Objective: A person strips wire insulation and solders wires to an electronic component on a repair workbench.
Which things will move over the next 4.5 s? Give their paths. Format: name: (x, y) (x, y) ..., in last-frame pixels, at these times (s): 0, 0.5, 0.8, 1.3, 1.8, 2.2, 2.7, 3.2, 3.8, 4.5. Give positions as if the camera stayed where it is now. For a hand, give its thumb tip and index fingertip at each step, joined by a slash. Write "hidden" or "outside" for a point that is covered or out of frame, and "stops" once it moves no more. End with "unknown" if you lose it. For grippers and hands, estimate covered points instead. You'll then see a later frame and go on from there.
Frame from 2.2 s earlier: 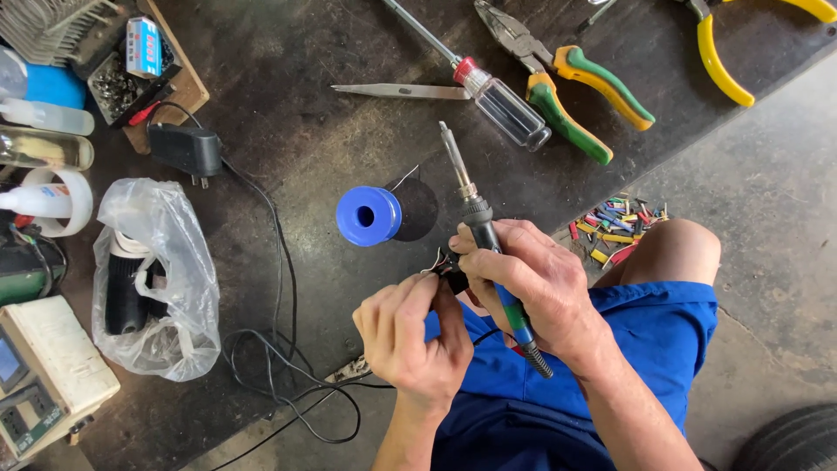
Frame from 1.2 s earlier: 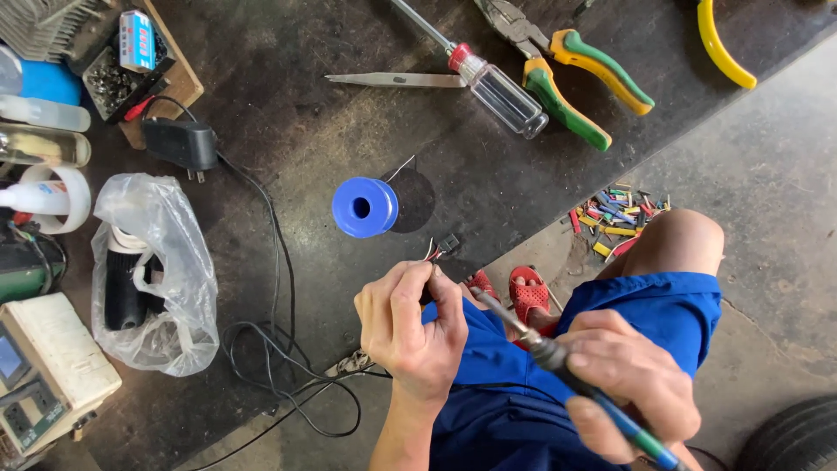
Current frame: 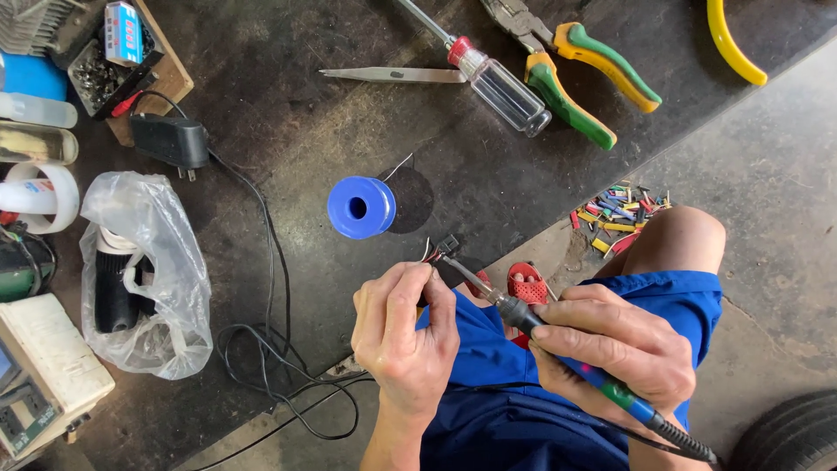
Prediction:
blue-handled soldering iron: (552, 347) (552, 345) (550, 341) (549, 342) (548, 341) (550, 342) (590, 342) (597, 328) (629, 324) (626, 324)
thin black cable with yellow end: (424, 270) (424, 270) (422, 294) (421, 300) (421, 298) (421, 298) (422, 302) (420, 308) (421, 312) (421, 281)
right hand: (524, 342)/(542, 332) (524, 337)/(541, 330) (523, 332)/(542, 326) (521, 337)/(541, 329) (523, 334)/(541, 330) (526, 340)/(543, 331) (553, 327)/(592, 318) (577, 340)/(607, 311) (636, 337)/(641, 324) (636, 349)/(624, 330)

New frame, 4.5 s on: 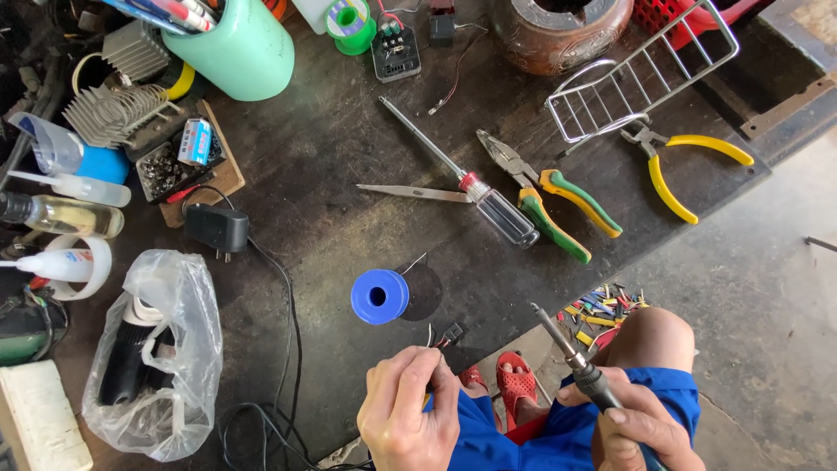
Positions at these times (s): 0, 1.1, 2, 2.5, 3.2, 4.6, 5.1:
blue-handled soldering iron: (609, 403) (527, 371) (493, 343) (501, 346) (513, 340) outside (69, 133)
thin black cable with yellow end: (432, 356) (426, 358) (419, 398) (419, 391) (412, 365) hidden hidden
small black component with red and white leads: (449, 335) (441, 342) (448, 361) (456, 360) (452, 354) hidden hidden
left hand: (430, 357)/(439, 357) (428, 361)/(435, 365) (440, 368)/(433, 359) (443, 359)/(445, 358) (426, 350)/(425, 330) unknown
right hand: (620, 427)/(608, 408) (493, 370)/(500, 363) (469, 343)/(464, 335) (470, 345)/(477, 335) (477, 341)/(492, 331) outside (120, 182)/(90, 118)

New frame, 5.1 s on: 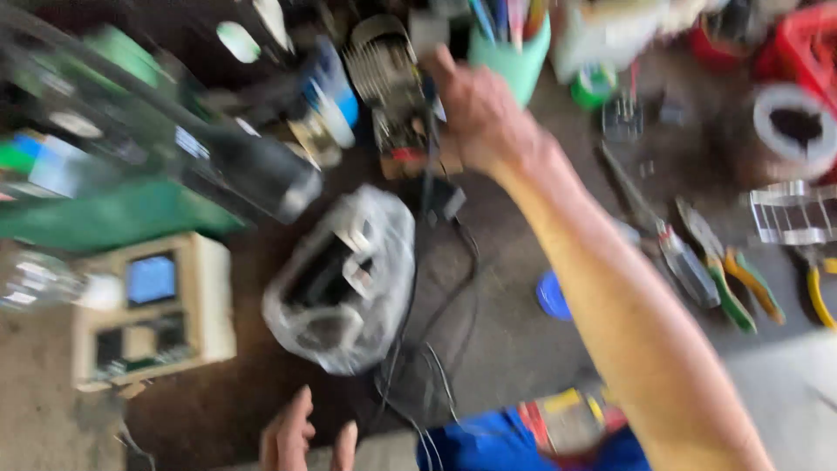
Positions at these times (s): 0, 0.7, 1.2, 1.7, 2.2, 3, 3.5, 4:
blue-handled soldering iron: (426, 84) (441, 95) stops
thin black cable with yellow end: hidden (618, 396) (615, 378) (596, 382) (568, 385) (583, 354) (601, 348) (573, 402)
small black component with red and white leads: hidden (649, 376) (641, 378) (621, 353) (598, 347) (597, 350) (589, 362) (581, 372)
left hand: (348, 424)/(301, 393) (612, 408)/(613, 384) (610, 375)/(609, 375) (591, 358)/(593, 362) (584, 363)/(583, 351) (584, 362)/(586, 355) (595, 350)/(595, 346) (544, 419)/(551, 388)
right hand: (412, 132)/(432, 78) (786, 281)/(798, 265) (798, 320)/(803, 307) (752, 299)/(769, 283) (803, 302)/(815, 297) (610, 355)/(606, 348) (612, 352)/(612, 348) (673, 402)/(657, 400)

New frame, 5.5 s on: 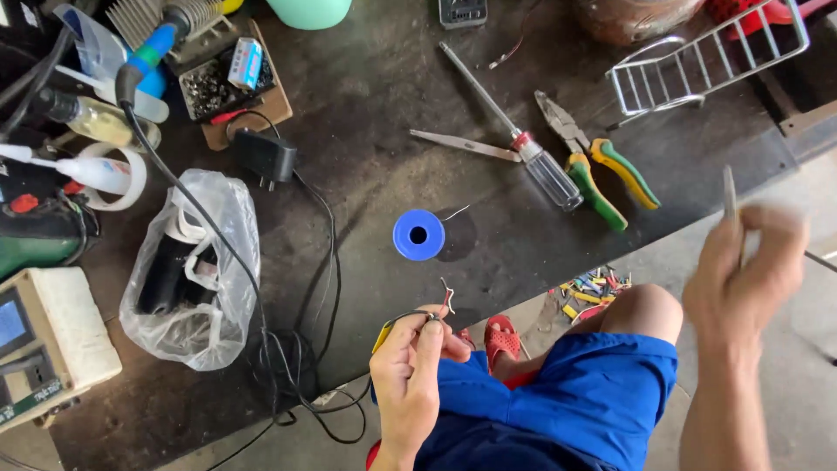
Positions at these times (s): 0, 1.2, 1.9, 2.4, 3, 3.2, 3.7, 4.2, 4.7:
yellow-handled wire cutters: (732, 216) (475, 344) (472, 345) (482, 335) (489, 335) (493, 335) (496, 340) (483, 351) (545, 330)
thin black cable with yellow end: (403, 318) (405, 320) (407, 319) (410, 313) (416, 319) (419, 321) (421, 323) (418, 319) (417, 313)
left hand: (433, 327)/(449, 318) (433, 333)/(444, 318) (433, 334)/(445, 322) (434, 331)/(444, 315) (440, 336)/(452, 327) (444, 337)/(455, 324) (446, 338)/(459, 325) (444, 336)/(452, 328) (439, 332)/(452, 324)
right hand: (728, 226)/(729, 225) (461, 350)/(471, 357) (454, 350)/(478, 363) (464, 344)/(490, 349) (465, 348)/(495, 345) (467, 348)/(497, 342) (475, 342)/(503, 353) (461, 357)/(454, 366) (510, 327)/(515, 334)

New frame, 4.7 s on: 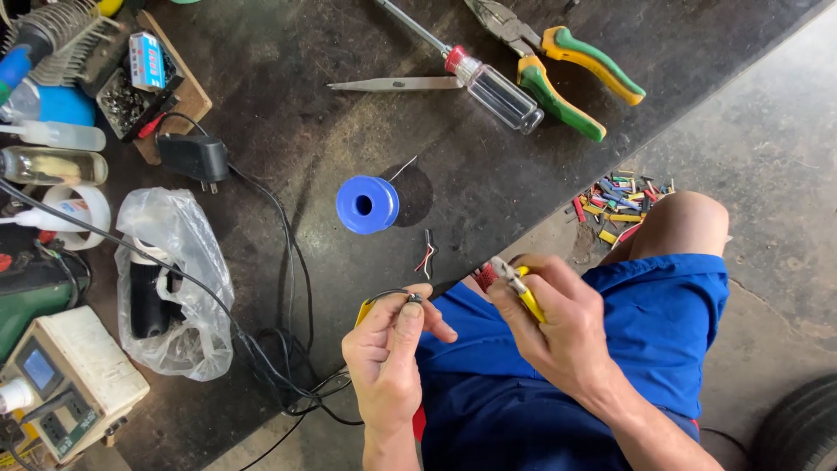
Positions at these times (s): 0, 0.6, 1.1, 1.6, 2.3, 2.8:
yellow-handled wire cutters: (522, 288) (520, 165) stops
thin black cable with yellow end: (386, 293) (371, 295) (369, 305) (381, 305) (374, 284) (372, 297)
left hand: (413, 309)/(430, 296) (391, 311)/(388, 303) (393, 315)/(401, 304) (403, 319)/(416, 302) (361, 298)/(368, 292) (359, 305)/(362, 300)
right hand: (495, 287)/(505, 292) (478, 180)/(530, 171) (400, 319)/(400, 303) (412, 313)/(421, 305) (404, 266)/(405, 260) (416, 212)/(422, 204)

